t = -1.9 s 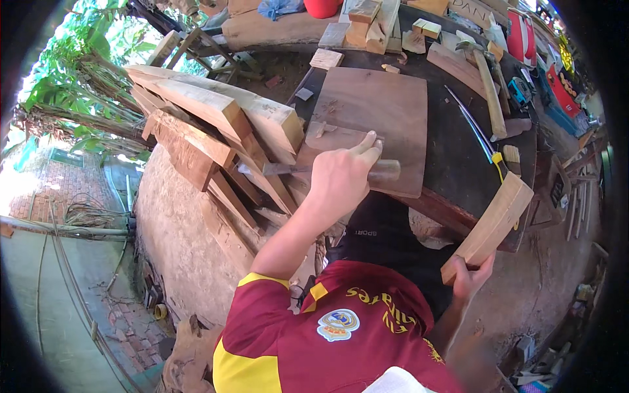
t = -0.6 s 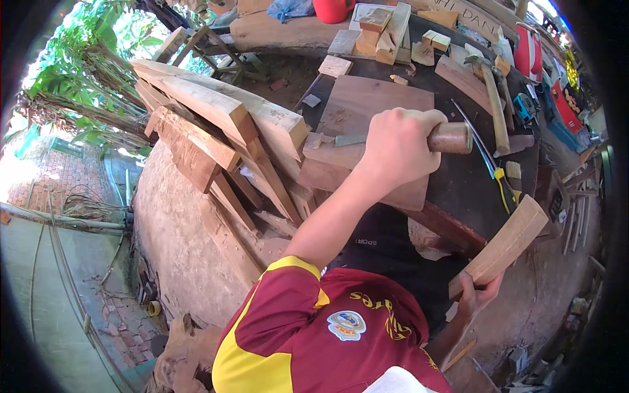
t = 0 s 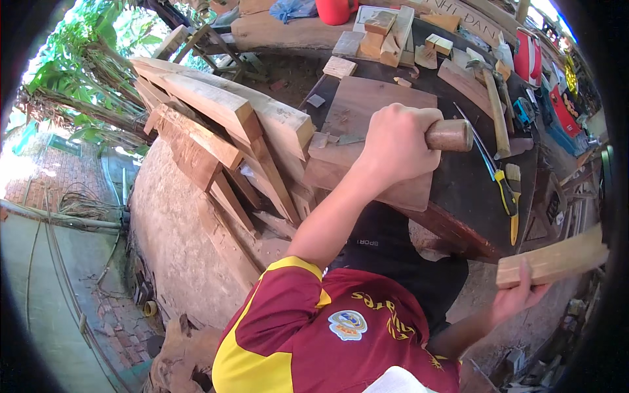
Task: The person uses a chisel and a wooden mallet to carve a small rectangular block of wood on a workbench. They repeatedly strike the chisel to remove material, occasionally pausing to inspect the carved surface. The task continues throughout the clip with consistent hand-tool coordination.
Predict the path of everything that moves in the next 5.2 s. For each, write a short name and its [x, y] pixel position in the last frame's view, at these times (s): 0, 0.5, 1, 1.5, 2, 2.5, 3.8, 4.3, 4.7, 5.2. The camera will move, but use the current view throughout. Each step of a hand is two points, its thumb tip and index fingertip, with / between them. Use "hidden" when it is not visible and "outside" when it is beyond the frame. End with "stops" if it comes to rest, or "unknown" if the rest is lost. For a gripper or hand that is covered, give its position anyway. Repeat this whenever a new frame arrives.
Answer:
wood-handled chisel: [405, 137] [408, 147] [402, 136] [401, 142] [421, 210] [281, 182] [404, 184] [394, 177] [400, 170] [396, 165]
curved wooden mallet: [555, 260] [545, 213] [555, 234] [523, 212] [495, 259] [483, 251] [468, 258] [478, 262] [519, 272] [453, 203]
left hand: [432, 144]/[436, 130] [434, 154]/[432, 144] [427, 142]/[427, 132] [423, 149]/[425, 140] [437, 239]/[457, 220] [304, 176]/[299, 171] [428, 206]/[427, 189] [407, 192]/[401, 177] [403, 179]/[397, 164] [399, 176]/[394, 164]
right hand: [528, 263]/[550, 263] [507, 230]/[544, 222] [531, 229]/[556, 226] [478, 236]/[515, 222] [462, 276]/[486, 253] [438, 278]/[469, 261] [424, 284]/[457, 265] [435, 282]/[466, 271] [498, 248]/[523, 272] [420, 246]/[470, 234]

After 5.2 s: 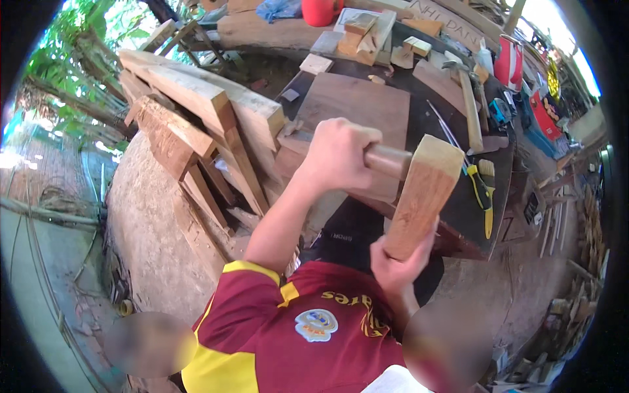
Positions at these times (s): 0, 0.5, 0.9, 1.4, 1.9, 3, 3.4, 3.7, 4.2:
wood-handled chisel: [366, 154] [361, 166] [355, 156] [355, 156] [361, 160] [371, 140] [369, 165] [351, 162] [324, 166]
curved wooden mallet: [425, 195] [417, 217] [494, 266] [489, 249] [493, 261] [480, 187] [491, 231] [470, 251] [467, 263]
small rectangular wood block: [303, 145] [303, 145] [303, 145] [303, 145] [303, 145] [303, 145] [303, 145] [303, 145] [323, 133]
left hand: [368, 166]/[364, 153] [367, 175]/[363, 162] [365, 166]/[360, 156] [364, 165]/[360, 156] [375, 174]/[371, 162] [385, 151]/[379, 140] [391, 181]/[385, 170] [381, 166]/[382, 142] [347, 163]/[349, 136]
right hand: [391, 239]/[442, 225] [380, 253]/[420, 234] [457, 255]/[498, 261] [445, 237]/[490, 247] [459, 245]/[501, 251] [440, 214]/[482, 192] [457, 232]/[498, 230] [436, 257]/[475, 251] [436, 266]/[471, 263]

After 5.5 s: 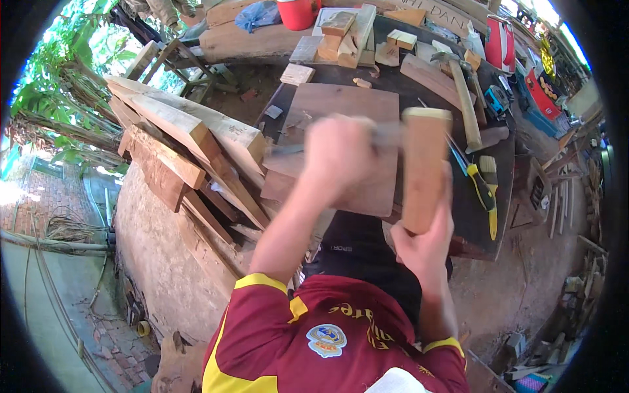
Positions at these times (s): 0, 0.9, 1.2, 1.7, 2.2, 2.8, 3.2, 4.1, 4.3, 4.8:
wood-handled chisel: [344, 140] [337, 260] [299, 245] [290, 215] [306, 167] [282, 169] [281, 174] [214, 203] [218, 209] [220, 201]
curved wooden mallet: [425, 167] [444, 209] [417, 174] [438, 167] [444, 180] stops
small rectangular wood block: [291, 162] [291, 162] [291, 162] [291, 162] [323, 143] [312, 149] [313, 154] [316, 165] [316, 165] [325, 182]
left hand: [362, 141]/[354, 135] [347, 269]/[347, 258] [299, 254]/[296, 241] [293, 216]/[297, 202] [324, 173]/[319, 139] [300, 187]/[281, 176] [300, 189]/[279, 175] [230, 190]/[225, 189] [231, 199]/[224, 195] [235, 186]/[230, 177]
right hand: [429, 208]/[466, 183] [435, 256]/[461, 214] [432, 224]/[441, 173] [450, 212]/[465, 187] [418, 285]/[427, 273] [435, 252]/[445, 246] [433, 252]/[447, 244] [365, 192]/[372, 167] [346, 166]/[356, 139] [348, 197]/[363, 183]

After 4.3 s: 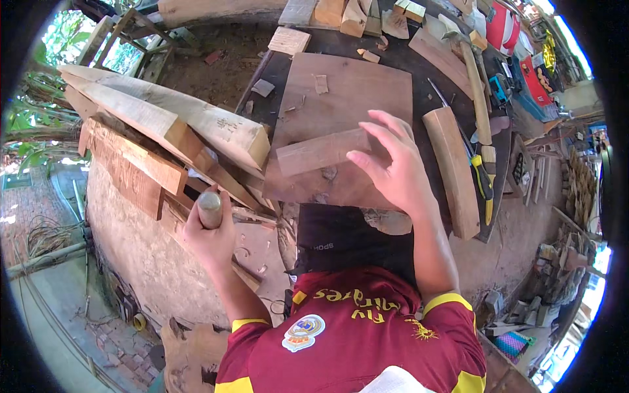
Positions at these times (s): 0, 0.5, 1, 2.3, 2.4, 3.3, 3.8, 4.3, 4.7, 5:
wood-handled chisel: [209, 209] [213, 203] [208, 212] [349, 185] [333, 174] [242, 216] [244, 215] [293, 224] [376, 252] [401, 215]
small rectangular wood block: [323, 152] [334, 172] [333, 171] [349, 169] [353, 172] [353, 157] [336, 148] [312, 148] stops
left hand: [224, 195]/[214, 191] [228, 182]/[219, 171] [225, 190]/[215, 178] [358, 184]/[348, 145] [345, 175]/[325, 133] [256, 217]/[238, 186] [255, 205]/[238, 187] [305, 218]/[295, 190] [410, 270]/[409, 259] [440, 236]/[432, 226]
right hand: [360, 156]/[372, 127] [360, 189]/[379, 177] [368, 199]/[382, 177] [415, 224]/[422, 216] [414, 222]/[423, 211] [367, 173]/[375, 139] [349, 164]/[362, 125] [330, 174]/[344, 133] [432, 187]/[460, 160] [451, 207]/[475, 186]

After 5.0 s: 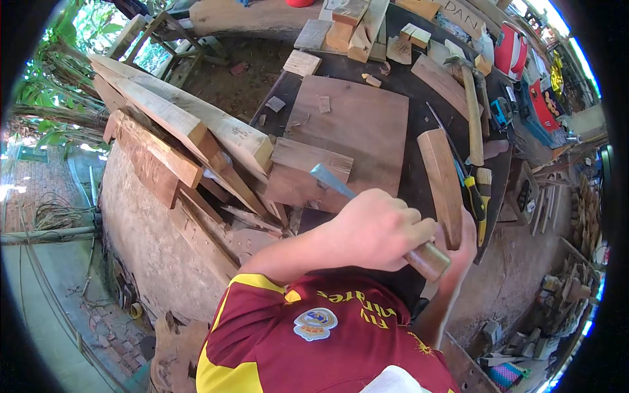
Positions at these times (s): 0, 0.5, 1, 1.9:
wood-handled chisel: [383, 223] [375, 199] [380, 185] [388, 169]
curved wooden mallet: [442, 185] [441, 177] [441, 172] [572, 265]
left hand: [419, 246]/[411, 235] [402, 210]/[403, 194] [399, 198]/[390, 187] [408, 180]/[397, 170]
right hand: [442, 226]/[466, 206] [439, 216]/[466, 192] [440, 215]/[467, 194] [537, 243]/[568, 269]

